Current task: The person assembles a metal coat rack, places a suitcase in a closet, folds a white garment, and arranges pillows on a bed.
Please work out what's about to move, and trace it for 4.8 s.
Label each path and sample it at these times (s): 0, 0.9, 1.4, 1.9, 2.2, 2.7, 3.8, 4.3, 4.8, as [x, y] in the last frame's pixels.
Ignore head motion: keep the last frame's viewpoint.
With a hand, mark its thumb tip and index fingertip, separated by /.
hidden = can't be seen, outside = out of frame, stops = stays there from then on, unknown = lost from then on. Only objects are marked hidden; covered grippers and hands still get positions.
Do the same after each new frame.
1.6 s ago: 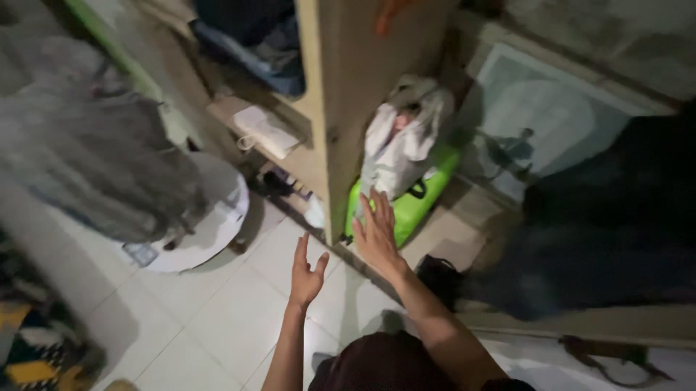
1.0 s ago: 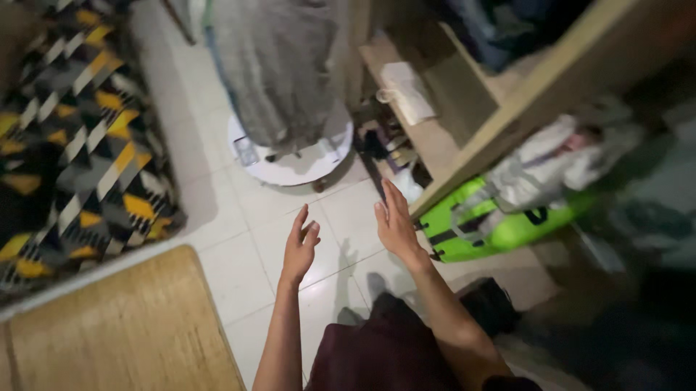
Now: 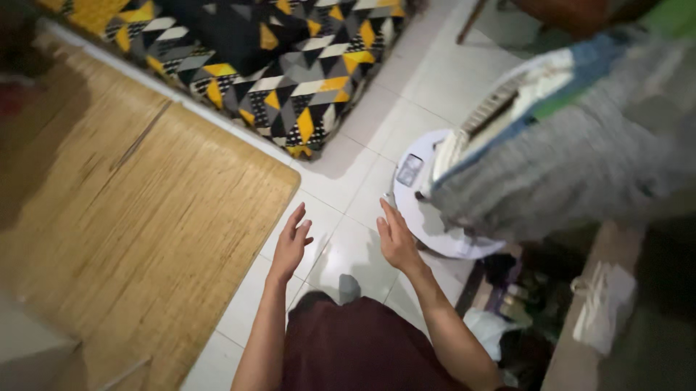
black pillow with triangle pattern: [239, 24] [239, 24] [239, 24] [239, 24] [239, 24] [239, 24] outside outside outside
left hand: [307, 222]/[302, 204] [203, 102]/[201, 95] [183, 65]/[182, 62] [188, 20]/[187, 19] outside outside outside outside outside
right hand: [381, 219]/[384, 200] [293, 86]/[297, 76] [268, 32]/[274, 24] outside outside outside outside outside outside

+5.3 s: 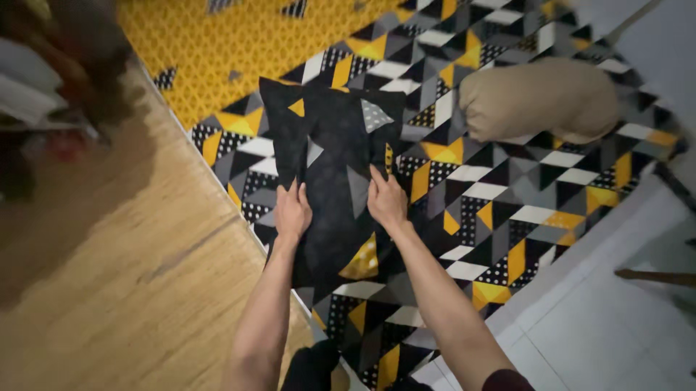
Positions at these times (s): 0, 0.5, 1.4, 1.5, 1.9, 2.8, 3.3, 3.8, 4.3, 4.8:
black pillow with triangle pattern: [335, 174] [331, 175] [300, 151] [292, 141] [239, 83] outside outside outside outside outside
left hand: [302, 183]/[297, 173] [273, 181]/[272, 167] [228, 145]/[229, 133] [219, 131]/[221, 120] [166, 52]/[170, 43] outside outside outside outside outside
right hand: [372, 181]/[370, 166] [363, 201]/[367, 181] [312, 182]/[321, 177] [299, 168]/[308, 162] [236, 91]/[244, 85] outside outside outside outside outside

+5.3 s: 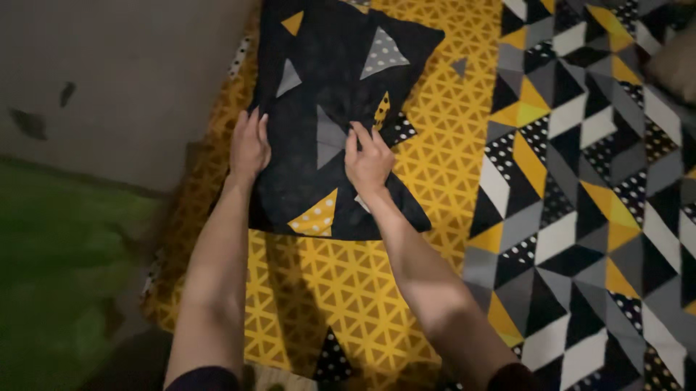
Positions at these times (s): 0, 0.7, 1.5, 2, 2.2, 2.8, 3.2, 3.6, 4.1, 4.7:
black pillow with triangle pattern: [324, 117] [316, 108] [302, 110] [303, 100] [305, 96] [297, 120] stops
left hand: [262, 117]/[261, 104] [274, 124]/[247, 105] [289, 133]/[275, 100] [297, 146]/[263, 125] [299, 156]/[260, 138] [324, 162]/[296, 161] [458, 170]/[414, 152] outside/[641, 204] outside outside
right hand: [352, 130]/[353, 119] [335, 133]/[343, 113] [308, 128]/[338, 103] [311, 117]/[314, 87] [317, 136]/[330, 109] [397, 143]/[406, 119] [571, 156]/[582, 124] outside outside unknown

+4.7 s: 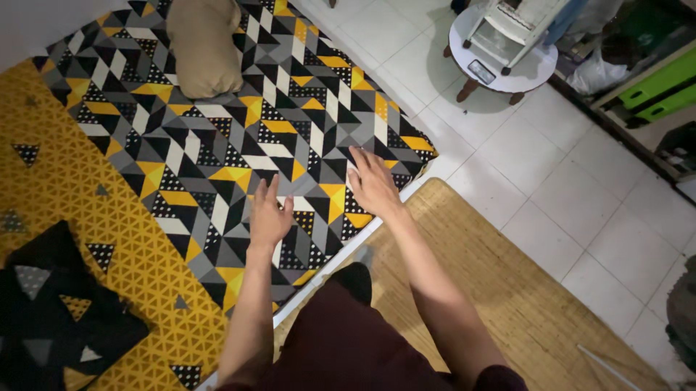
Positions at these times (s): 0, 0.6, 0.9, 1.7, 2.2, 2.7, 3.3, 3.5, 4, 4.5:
left hand: [290, 198]/[274, 175] [376, 112]/[364, 93] [419, 70]/[403, 54] outside outside outside outside outside outside outside
right hand: [350, 172]/[353, 148] [429, 95]/[433, 78] [465, 48]/[465, 32] outside outside outside outside outside outside outside

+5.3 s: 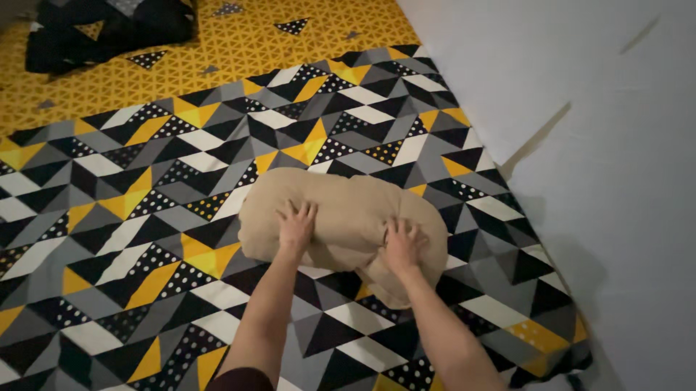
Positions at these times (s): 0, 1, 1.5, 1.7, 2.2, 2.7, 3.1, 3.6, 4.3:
tan bolster pillow: [343, 225] [319, 315] [301, 367] [267, 386] outside outside outside outside outside
left hand: [308, 223]/[311, 205] outside/[245, 356] outside outside outside unknown
right hand: [379, 252]/[387, 221] [379, 327]/[364, 299] outside outside outside outside outside outside outside

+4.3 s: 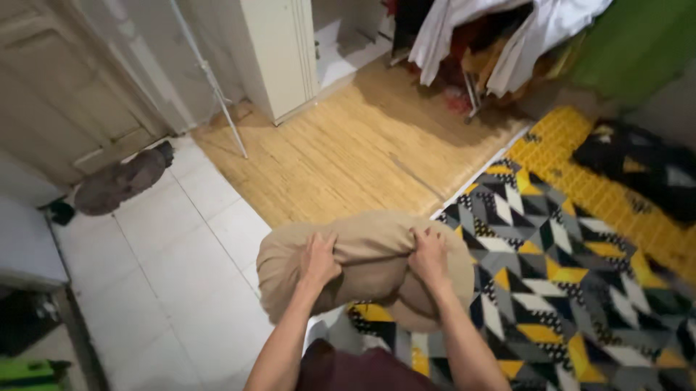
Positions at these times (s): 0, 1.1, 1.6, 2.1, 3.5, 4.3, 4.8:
tan bolster pillow: [368, 264] [367, 128] [399, 83] [431, 52] [564, 2] outside outside
left hand: [332, 264]/[335, 237] [337, 124]/[347, 109] [376, 75]/[389, 63] [413, 45]/[425, 38] outside outside outside
right hand: [419, 249]/[410, 232] [407, 136]/[405, 122] [432, 100]/[437, 85] [459, 71]/[466, 60] [589, 21]/[597, 10] [653, 11]/outside [683, 18]/[687, 7]

